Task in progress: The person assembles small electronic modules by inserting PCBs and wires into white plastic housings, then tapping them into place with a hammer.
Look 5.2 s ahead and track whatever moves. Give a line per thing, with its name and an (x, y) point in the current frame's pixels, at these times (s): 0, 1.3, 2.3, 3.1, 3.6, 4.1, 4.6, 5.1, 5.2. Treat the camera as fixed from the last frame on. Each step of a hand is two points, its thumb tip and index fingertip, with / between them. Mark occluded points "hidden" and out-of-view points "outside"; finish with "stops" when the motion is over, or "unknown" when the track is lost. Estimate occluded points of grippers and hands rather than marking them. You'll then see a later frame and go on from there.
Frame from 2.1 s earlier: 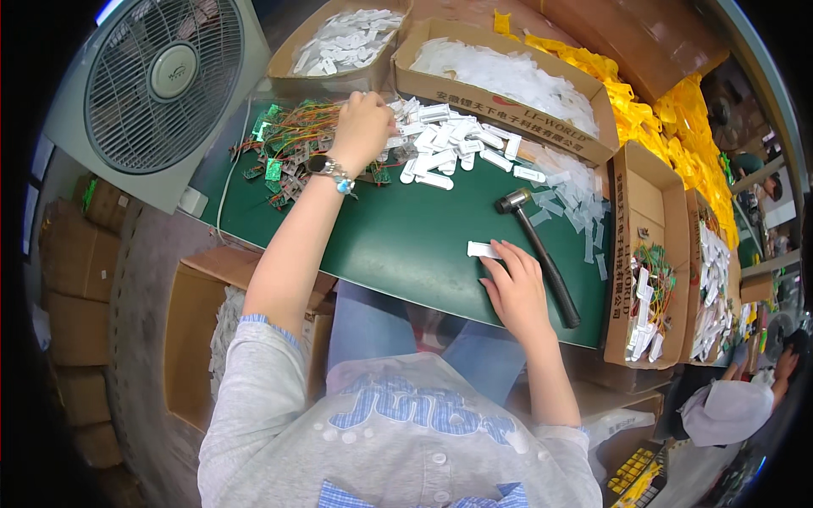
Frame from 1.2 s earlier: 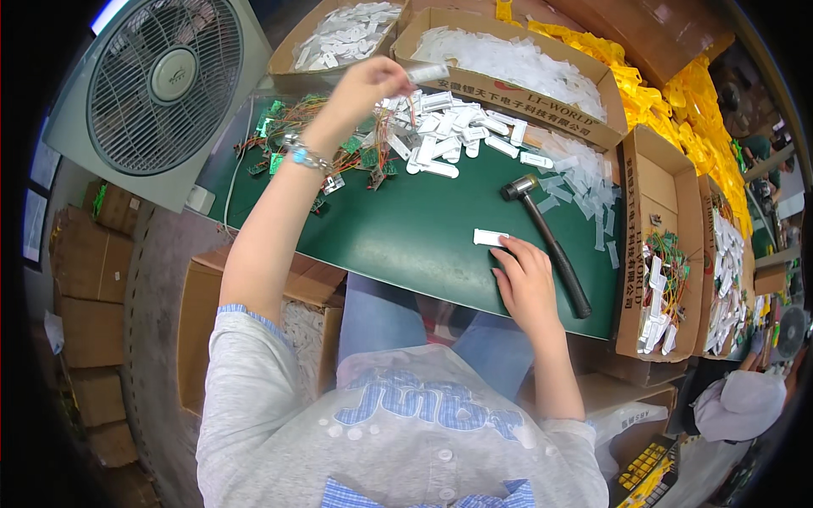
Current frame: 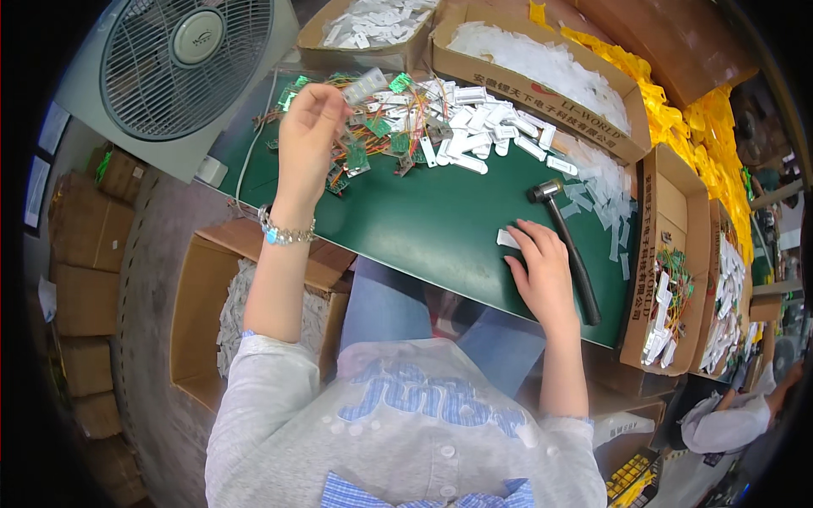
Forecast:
white plastic housing: (509, 239) (498, 256) stops
wired circuit board assembly: (348, 117) (412, 210) (412, 218) (424, 203) stops
translucent plastic cover: hidden hidden hidden hidden hidden (608, 217) (573, 234) (522, 258) (500, 256)
left hand: (337, 95)/(341, 98) (479, 249)/(480, 242) (468, 259)/(476, 243) (469, 262)/(484, 242) (468, 262)/(482, 245) (473, 263)/(484, 250) (473, 265)/(482, 250) (475, 267)/(491, 243) (476, 267)/(493, 241)
right hand: (511, 259)/(512, 231) (506, 279)/(498, 257) (505, 278)/(492, 260) (504, 278)/(491, 259) (503, 280)/(492, 262) (610, 221)/(613, 211) (574, 243)/(577, 241) (538, 282)/(531, 261) (516, 278)/(508, 257)

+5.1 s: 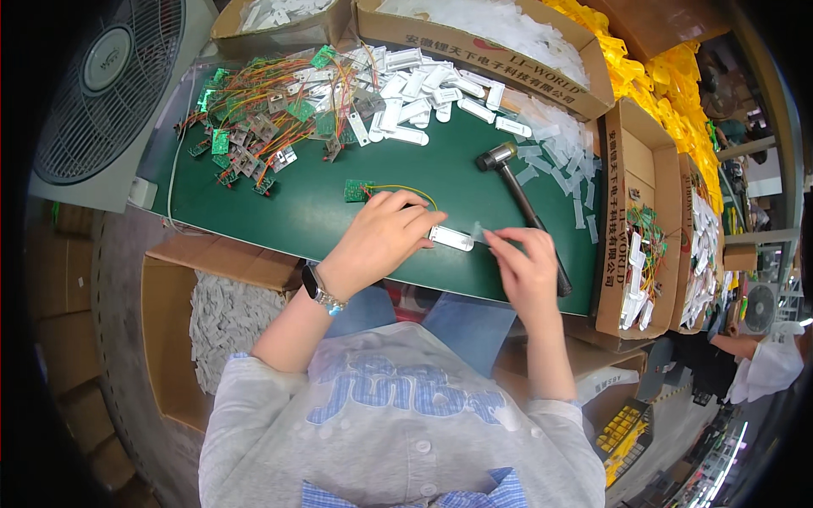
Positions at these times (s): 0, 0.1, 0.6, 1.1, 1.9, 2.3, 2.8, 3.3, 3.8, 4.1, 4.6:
white plastic housing: (451, 237) (450, 238) (454, 238) (453, 238) (452, 237) (452, 237) (447, 237) (567, 150) (657, 253) stops
wired circuit board assembly: (365, 189) (364, 189) (366, 188) (364, 190) (367, 188) (367, 188) (365, 190) (525, 152) (653, 228) stops
black-handled hammer: (530, 215) (530, 215) (530, 215) (533, 215) (517, 275) (525, 257) (507, 212) (517, 221) stops
translucent plastic cover: (479, 232) (454, 234) (456, 238) (454, 238) (453, 237) (453, 237) (448, 237) (567, 150) (657, 253) stops
white plastic housing: (513, 126) (513, 126) (513, 126) (513, 126) (513, 126) (513, 126) (513, 126) (513, 126) (513, 126) (516, 124) (445, 228)
left hand: (428, 248)/(443, 220) (429, 248)/(444, 218) (428, 250)/(437, 232) (428, 246)/(434, 233) (428, 245)/(437, 230) (428, 247)/(432, 210) (421, 246)/(425, 212) (375, 212)/(391, 207) (397, 216)/(416, 199) (410, 212)/(427, 196) (379, 98)/(381, 93)
right hand: (500, 256)/(489, 235) (474, 255)/(462, 235) (466, 257)/(449, 240) (534, 253)/(548, 244) (535, 303)/(546, 293) (527, 287)/(538, 274) (517, 247)/(527, 222) (564, 187)/(573, 167) (564, 193)/(568, 178) (526, 135)/(523, 120) (451, 252)/(442, 233)

